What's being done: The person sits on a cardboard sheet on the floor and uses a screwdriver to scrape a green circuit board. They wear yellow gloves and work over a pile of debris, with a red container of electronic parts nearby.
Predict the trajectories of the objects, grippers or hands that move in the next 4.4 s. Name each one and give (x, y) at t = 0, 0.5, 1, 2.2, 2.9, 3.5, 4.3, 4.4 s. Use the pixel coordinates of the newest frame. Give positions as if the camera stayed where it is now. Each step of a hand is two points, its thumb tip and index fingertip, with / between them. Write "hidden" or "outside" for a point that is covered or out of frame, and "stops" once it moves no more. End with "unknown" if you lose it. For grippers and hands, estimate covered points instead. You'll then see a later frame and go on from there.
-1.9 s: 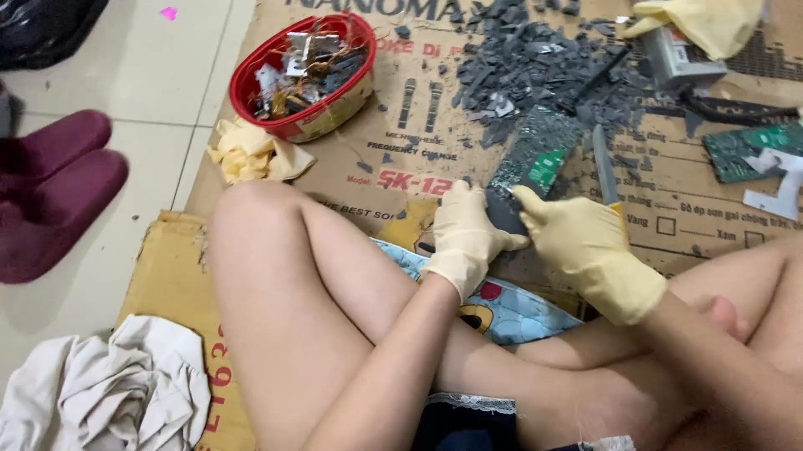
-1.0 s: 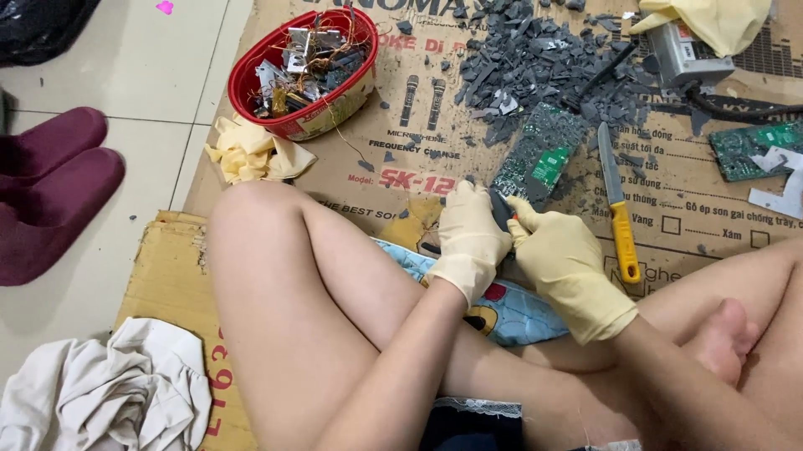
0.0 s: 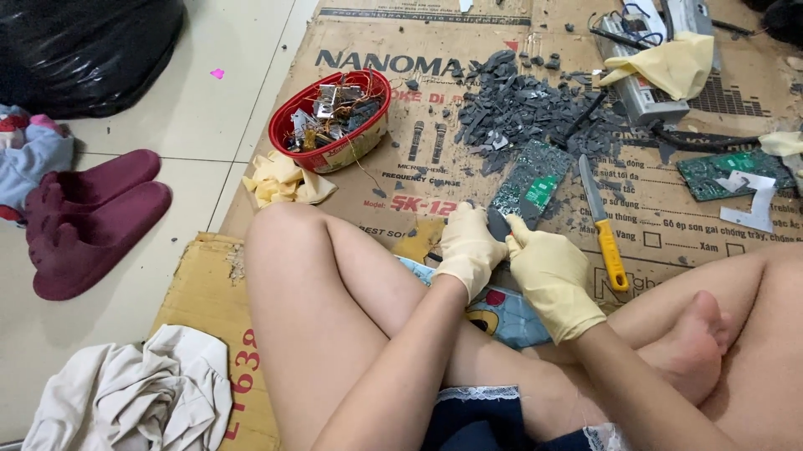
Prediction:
orange and blue screwdriver: (513, 244) (545, 242) (578, 239) (560, 214) (555, 213) (549, 215) stops
left hand: (501, 249)/(486, 225) (512, 255)/(486, 225) (542, 244)/(526, 190) (538, 212)/(517, 183) (514, 185)/(508, 187) (503, 188)/(504, 192) (505, 173)/(508, 179) (504, 171)/(508, 177)
right hand: (513, 239)/(507, 217) (523, 218)/(525, 206) (581, 219)/(572, 229) (568, 199)/(563, 189) (566, 198)/(559, 188) (560, 198)/(556, 190) stops

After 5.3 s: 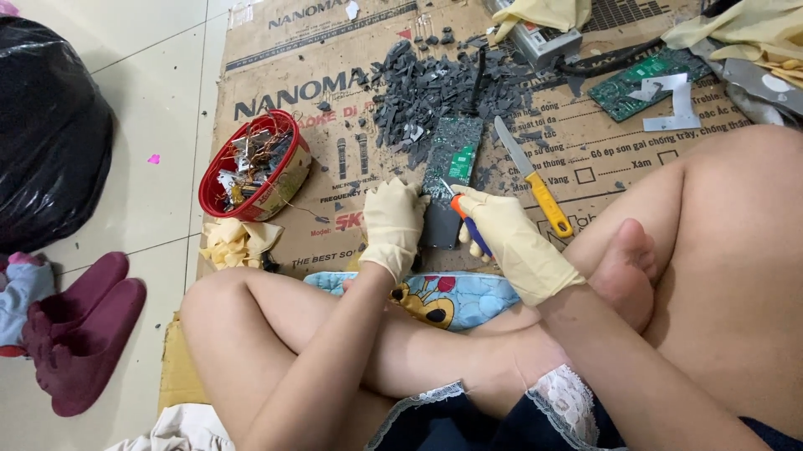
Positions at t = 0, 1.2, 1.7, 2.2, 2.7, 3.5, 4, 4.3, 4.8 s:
orange and blue screwdriver: (464, 214) (464, 215) (475, 206) (501, 206) stops
left hand: (425, 202)/(416, 194) (422, 184)/(427, 187) (410, 176)/(417, 181) (415, 176)/(419, 183) (420, 176)/(424, 184) (419, 183)/(417, 186) (434, 197)/(420, 199) (426, 188)/(418, 195) (428, 198)/(428, 197)
right hand: (464, 198)/(466, 188) (466, 199)/(467, 190) (454, 207)/(460, 210) (474, 194)/(474, 208) (476, 193)/(474, 207) (477, 187)/(475, 199) stops

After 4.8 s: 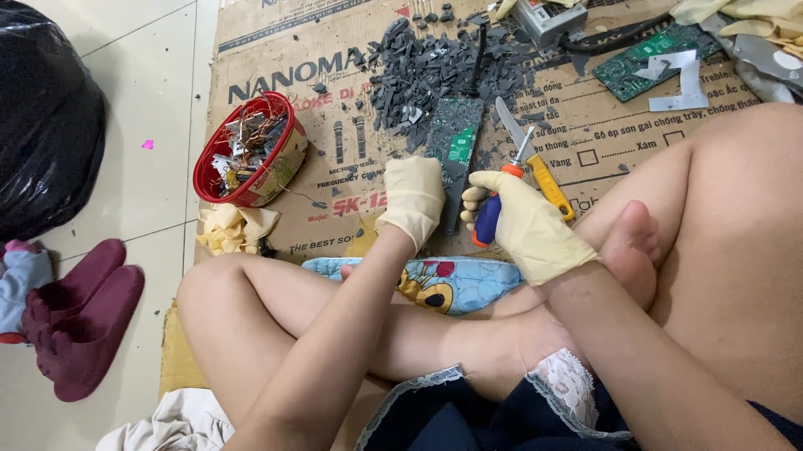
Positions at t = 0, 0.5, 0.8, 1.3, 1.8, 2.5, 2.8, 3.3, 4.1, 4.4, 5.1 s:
orange and blue screwdriver: (503, 187) (501, 187) (500, 186) (498, 187) (497, 187) (497, 187) (488, 190) (484, 210) (482, 214) (479, 218) (484, 211)
left hand: (427, 183)/(427, 182) (429, 179)/(414, 184) (415, 175)/(411, 179) (409, 178)/(411, 175) (422, 183)/(424, 178) (415, 172)/(412, 179) (388, 168)/(401, 175) (406, 182)/(413, 197) (405, 187)/(405, 205) stops
right hand: (477, 171)/(475, 184) (473, 174)/(471, 188) (473, 175)/(471, 189) (471, 174)/(471, 189) (467, 175)/(467, 191) (471, 177)/(466, 193) (465, 181)/(467, 190) (484, 189)/(484, 234) (469, 206)/(498, 221) (460, 220)/(490, 232) (467, 217)/(494, 213)

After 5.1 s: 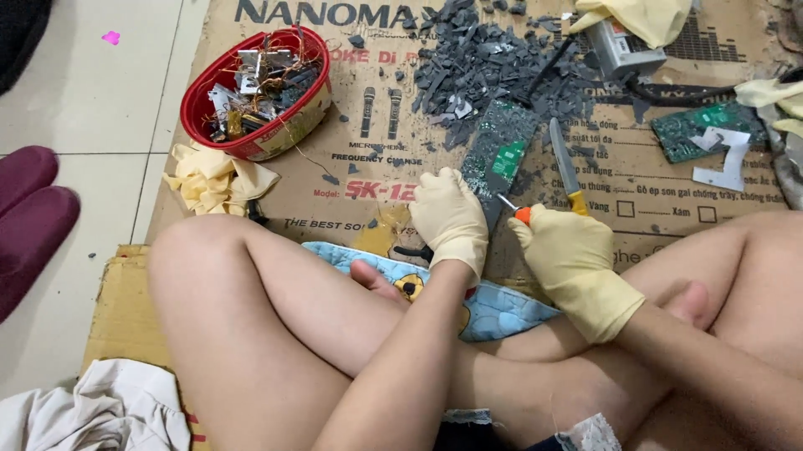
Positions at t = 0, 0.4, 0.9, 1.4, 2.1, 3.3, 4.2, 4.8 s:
orange and blue screwdriver: (532, 222) (523, 220) (524, 220) (515, 223) (533, 222) (516, 218) (524, 217) (512, 205)
right hand: (514, 224)/(538, 225) (506, 223)/(526, 231) (501, 220)/(519, 217) (506, 225)/(507, 172) (512, 212)/(515, 211) (492, 210)/(504, 242) (508, 204)/(521, 239) (493, 187)/(502, 234)

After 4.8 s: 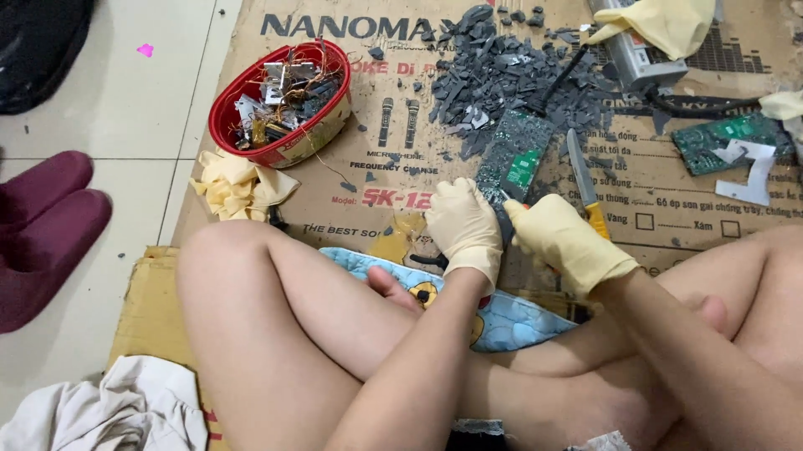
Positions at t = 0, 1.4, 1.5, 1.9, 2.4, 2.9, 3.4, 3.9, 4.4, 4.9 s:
orange and blue screwdriver: (531, 214) (575, 213) (575, 209) (573, 213) (561, 213) (560, 217) (572, 212) (534, 211) (556, 232) (561, 219)
right hand: (512, 196)/(520, 243) (561, 219)/(573, 236) (560, 219)/(571, 226) (549, 216)/(564, 241) (545, 215)/(569, 221) (537, 219)/(551, 231) (545, 205)/(567, 242) (510, 209)/(534, 229) (530, 218)/(552, 237) (534, 220)/(563, 240)

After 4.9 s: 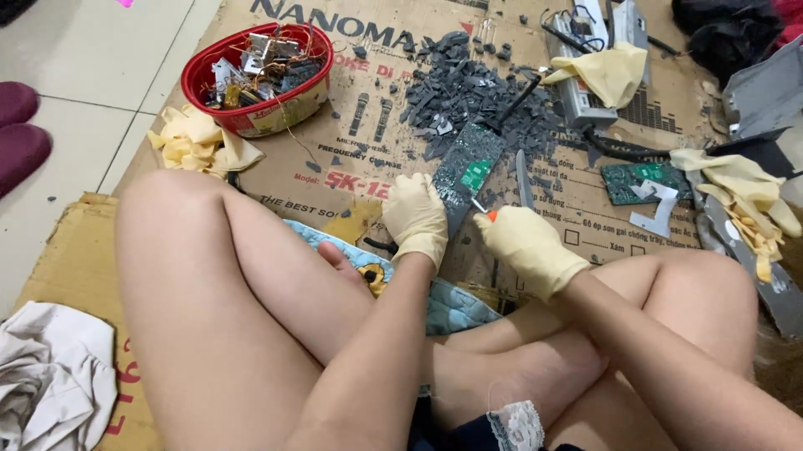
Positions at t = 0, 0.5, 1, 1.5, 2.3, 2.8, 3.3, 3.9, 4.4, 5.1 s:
orange and blue screwdriver: (498, 220) (482, 219) (493, 217) (487, 219) (483, 209) (479, 207) (461, 201) (492, 215) (503, 210) (504, 214)
right hand: (475, 218)/(498, 240) (461, 208)/(481, 239) (473, 204)/(494, 237) (465, 205)/(481, 242) (462, 200)/(482, 228) (466, 208)/(480, 221) (443, 203)/(467, 212) (474, 207)/(485, 225) (489, 195)/(501, 208) (488, 214)/(499, 220)

